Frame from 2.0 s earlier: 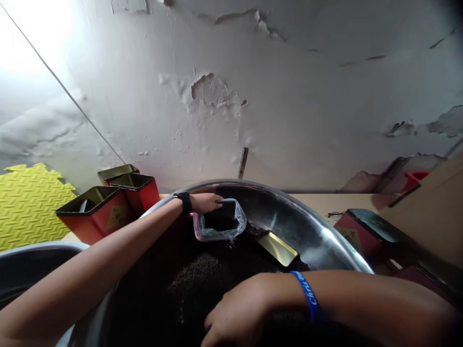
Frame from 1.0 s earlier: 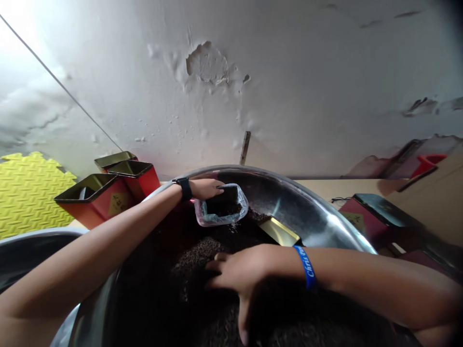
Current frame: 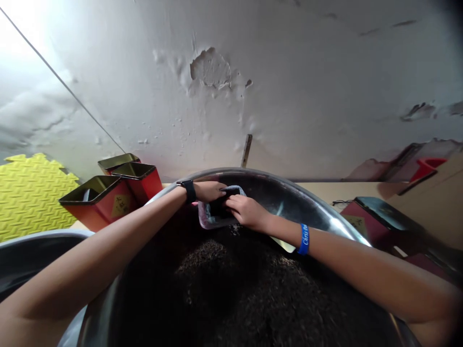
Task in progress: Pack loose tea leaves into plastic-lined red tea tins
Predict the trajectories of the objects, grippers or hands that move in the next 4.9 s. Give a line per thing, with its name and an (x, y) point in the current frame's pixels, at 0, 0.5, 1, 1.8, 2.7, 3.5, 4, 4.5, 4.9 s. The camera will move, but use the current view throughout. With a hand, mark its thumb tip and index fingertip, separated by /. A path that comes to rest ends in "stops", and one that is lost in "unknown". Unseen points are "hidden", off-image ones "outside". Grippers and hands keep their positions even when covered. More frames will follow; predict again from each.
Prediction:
red tea tin: (220, 218) (219, 219) (218, 219) (222, 218) (218, 220) (224, 224) (222, 224) (227, 216) (229, 215)
clear plastic liner bag: (218, 211) (218, 212) (215, 213) (224, 210) (216, 215) (225, 213) (220, 215) (229, 206) (230, 207)
left hand: (226, 195)/(228, 197) (226, 196)/(230, 197) (226, 196)/(229, 197) (225, 195)/(227, 198) (226, 197)/(233, 200) (237, 197)/(236, 202) (238, 197)/(235, 202) (232, 189)/(225, 198) (233, 191)/(226, 198)
right hand: (229, 210)/(225, 210) (230, 214)/(225, 213) (225, 218)/(217, 212) (231, 292)/(214, 252) (224, 216)/(220, 205) (223, 225)/(231, 223) (223, 222)/(233, 222) (228, 330)/(202, 281) (228, 264)/(207, 270)

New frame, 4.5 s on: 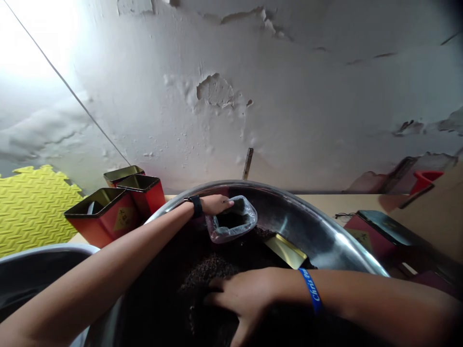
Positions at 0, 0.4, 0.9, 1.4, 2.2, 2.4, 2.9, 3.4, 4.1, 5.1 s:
red tea tin: (231, 229) (232, 229) (227, 235) (231, 234) (228, 236) (223, 235) (229, 230) (229, 231) (228, 232) (221, 237)
clear plastic liner bag: (232, 220) (234, 221) (225, 226) (232, 224) (226, 228) (222, 226) (231, 220) (230, 221) (229, 222) (221, 226)
right hand: outside/(205, 301) (234, 282)/(213, 288) (231, 232)/(227, 226) outside/(230, 312) (231, 229)/(231, 223) (228, 239)/(227, 235) outside/(231, 326) (227, 228)/(228, 223) outside/(219, 299) (227, 251)/(227, 246)

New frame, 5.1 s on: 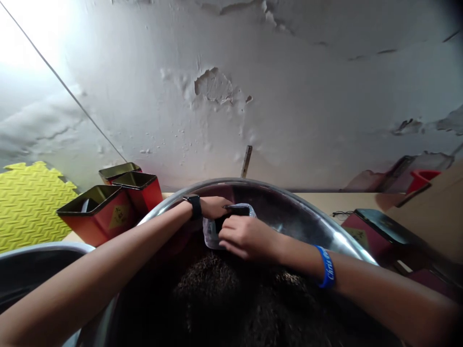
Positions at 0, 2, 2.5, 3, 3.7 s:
red tea tin: (218, 236) (228, 231) (228, 230) (225, 234) (229, 231)
clear plastic liner bag: (218, 225) (229, 220) (229, 219) (223, 226) (230, 221)
left hand: (231, 212)/(232, 217) (227, 206)/(229, 209) (227, 206)/(228, 208) (232, 210)/(233, 213) (230, 206)/(230, 209)
right hand: (224, 250)/(225, 245) (218, 314)/(211, 290) (217, 336)/(215, 315) (226, 229)/(225, 223) outside

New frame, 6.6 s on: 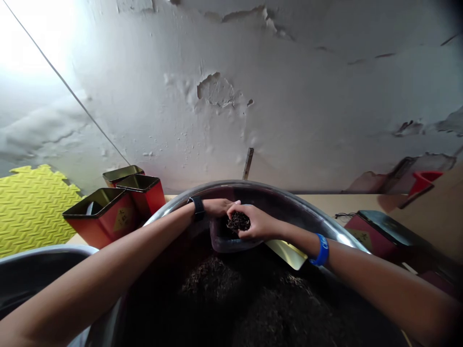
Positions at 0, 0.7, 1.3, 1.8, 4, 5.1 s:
clear plastic liner bag: (231, 232) (231, 228) (233, 224) (234, 220) (234, 225) (236, 213)
right hand: (239, 232)/(229, 219) (237, 222)/(240, 222) (235, 252)/(223, 254) outside outside (248, 198)/(254, 202)

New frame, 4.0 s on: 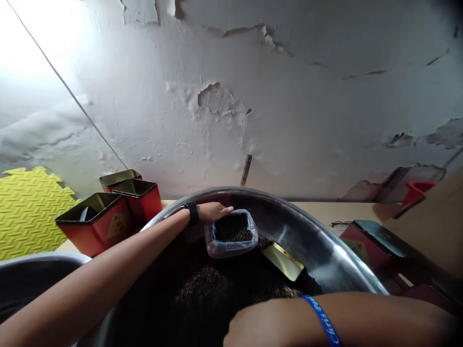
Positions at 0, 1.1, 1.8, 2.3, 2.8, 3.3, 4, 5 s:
clear plastic liner bag: (231, 233) (233, 221) (236, 209) (232, 207) (238, 213) (234, 215) (231, 218) (234, 223)
black and gold tin lid: (284, 261) (284, 261) (284, 261) (284, 261) (284, 261) (284, 261) (284, 261) (291, 267)
left hand: (237, 209)/(224, 222) (231, 206)/(219, 210) (220, 195)/(217, 194) (209, 201)/(204, 195) (226, 220)/(229, 207) (232, 206)/(238, 196) (232, 216)/(239, 217) (227, 214)/(231, 217)
right hand: outside (246, 206)/(251, 211) (260, 201)/(257, 199) (264, 203)/(259, 194) (247, 226)/(240, 211) (243, 223)/(242, 223) (245, 217)/(242, 216) (267, 261)/(272, 254)

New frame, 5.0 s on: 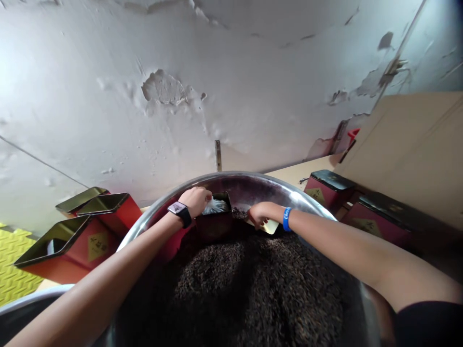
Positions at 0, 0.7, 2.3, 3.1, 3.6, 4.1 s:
red tea tin: (215, 221) hidden (318, 212) (347, 204) (314, 200) (292, 209)
black and gold tin lid: (269, 226) (235, 176) (312, 157) (341, 181) (310, 189) (290, 200)
right hand: (251, 228)/(253, 221) (239, 165)/(236, 166) (270, 190)/(272, 144) (330, 189)/(340, 175) (311, 190)/(318, 184) (178, 213)/(171, 207)

